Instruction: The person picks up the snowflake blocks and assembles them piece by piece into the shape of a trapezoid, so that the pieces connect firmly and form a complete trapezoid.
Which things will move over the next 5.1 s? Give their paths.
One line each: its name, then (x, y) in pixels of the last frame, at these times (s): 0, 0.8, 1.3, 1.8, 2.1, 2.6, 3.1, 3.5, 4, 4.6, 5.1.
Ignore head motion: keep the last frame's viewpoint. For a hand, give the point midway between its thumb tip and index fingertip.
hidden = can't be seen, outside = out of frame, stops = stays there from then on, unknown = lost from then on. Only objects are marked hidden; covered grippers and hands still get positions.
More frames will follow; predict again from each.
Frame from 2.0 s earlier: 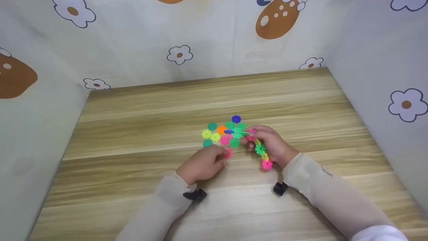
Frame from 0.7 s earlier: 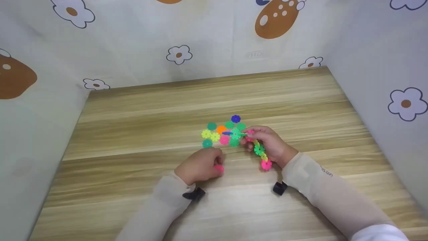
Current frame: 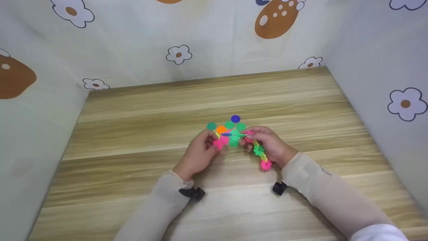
multicolored snowflake block chain: (249, 137) (248, 138) (247, 139) (247, 140) (247, 140) (251, 132) (252, 130) (251, 130) stops
pink snowflake block: (219, 144) (215, 139) (217, 141) (217, 141) (218, 141) (220, 125) (222, 121) (224, 114) (226, 110) (235, 101) (240, 100)
dark green snowflake block: (207, 143) (207, 143) (207, 143) (207, 143) (207, 143) (207, 143) (208, 145) (209, 151) (213, 153) (225, 152) (226, 151)
left hand: (215, 145) (213, 138) (213, 139) (213, 140) (214, 140) (205, 135) (206, 146) (206, 153) (210, 154) (220, 153) (221, 153)
right hand: (241, 138) (240, 141) (239, 142) (238, 144) (238, 144) (242, 133) (244, 130) (242, 127) (243, 127) (246, 124) (249, 123)

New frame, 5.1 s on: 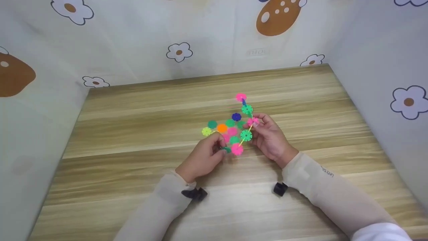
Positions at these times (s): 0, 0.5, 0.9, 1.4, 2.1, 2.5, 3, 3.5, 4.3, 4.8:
pink snowflake block: (241, 98) (244, 98) (243, 99) (247, 98) (244, 101) (243, 101) (244, 101) (246, 102) (241, 105) (240, 107)
dark green snowflake block: (227, 149) (223, 146) (223, 145) (222, 143) (218, 146) (218, 147) (219, 144) (235, 147) (239, 153) (239, 153)
light green snowflake block: (234, 140) (234, 140) (234, 140) (234, 140) (234, 140) (234, 140) (234, 140) (234, 140) (234, 142) (227, 160)
left hand: (222, 152) (220, 149) (221, 147) (220, 146) (228, 149) (228, 151) (227, 145) (218, 144) (228, 155) (224, 161)

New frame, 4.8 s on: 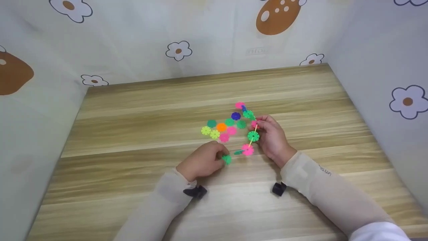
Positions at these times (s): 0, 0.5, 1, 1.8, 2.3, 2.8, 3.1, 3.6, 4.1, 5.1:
pink snowflake block: (239, 106) (240, 106) (244, 99) (250, 96) (249, 96) (248, 95) (247, 96) (248, 95) (248, 95) (259, 97)
dark green snowflake block: (238, 153) (238, 153) (230, 147) (225, 144) hidden hidden hidden hidden hidden hidden
light green snowflake block: (227, 159) (225, 166) (223, 149) (218, 142) (214, 143) (214, 143) (214, 143) (214, 144) (213, 143) (212, 140)
left hand: (223, 160) (222, 168) (222, 150) (220, 141) (220, 142) (220, 145) (220, 145) (221, 147) (221, 146) (220, 142)

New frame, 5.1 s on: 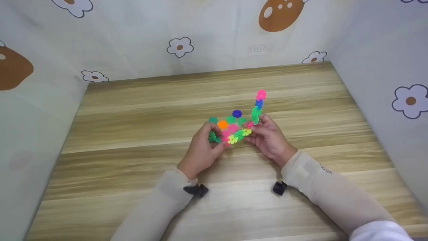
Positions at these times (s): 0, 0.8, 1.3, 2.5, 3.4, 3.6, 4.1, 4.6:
multicolored snowflake block chain: (249, 128) (248, 127) (248, 128) (245, 130) (244, 130) (247, 127) (258, 123) (256, 125)
light green snowflake block: (213, 137) (212, 137) (211, 137) (208, 123) (208, 123) (210, 125) (222, 130) (221, 134)
yellow snowflake block: (206, 127) (206, 127) (206, 127) hidden hidden hidden (210, 129) (210, 139)
left hand: (221, 140) (218, 139) (219, 141) (214, 125) (213, 124) (216, 126) (205, 131) (206, 139)
right hand: (248, 124) (249, 124) (250, 125) (246, 126) (245, 127) (249, 125) (261, 121) (259, 121)

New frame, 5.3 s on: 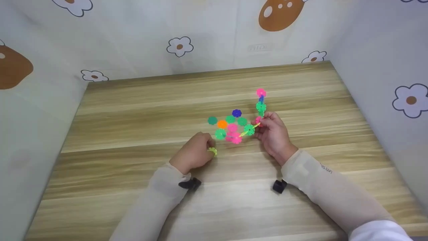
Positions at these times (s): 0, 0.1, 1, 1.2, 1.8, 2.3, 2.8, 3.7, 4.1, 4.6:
yellow snowflake block: (213, 151) (212, 151) (209, 130) (210, 130) (212, 130) (213, 132) stops
left hand: (210, 153) (210, 154) (208, 133) (210, 132) (213, 134) (214, 135) (220, 135) (222, 140) stops

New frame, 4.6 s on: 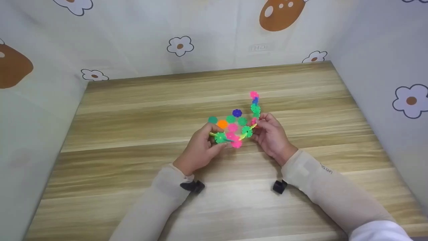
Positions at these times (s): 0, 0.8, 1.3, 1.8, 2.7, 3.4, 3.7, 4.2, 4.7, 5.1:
multicolored snowflake block chain: (252, 127) (252, 126) (252, 126) (250, 128) (261, 123) stops
pink snowflake block: (253, 94) (253, 95) (253, 95) (252, 96) (262, 94) (253, 96) (253, 94) (262, 92) stops
dark green snowflake block: (229, 141) (227, 138) (228, 139) (226, 141) (236, 135) (236, 145) (233, 143) (234, 135) stops
light green snowflake block: (220, 137) (218, 136) (219, 136) (218, 137) (227, 133) (228, 146) (225, 144) (225, 133) stops
yellow snowflake block: (213, 134) (211, 133) (212, 133) (210, 134) (219, 132) (218, 146) (216, 144) (217, 132) stops
yellow snowflake block: hidden hidden hidden hidden (219, 135) (216, 150) (214, 153) (210, 139) (208, 130) (207, 130)
left hand: (223, 140) (221, 138) (222, 138) (221, 140) (214, 138) (212, 151) (209, 154) (206, 138) (204, 129) (204, 129)
right hand: (254, 121) (253, 121) (254, 121) (252, 122) (265, 118) (260, 120) (259, 119) (263, 117) stops

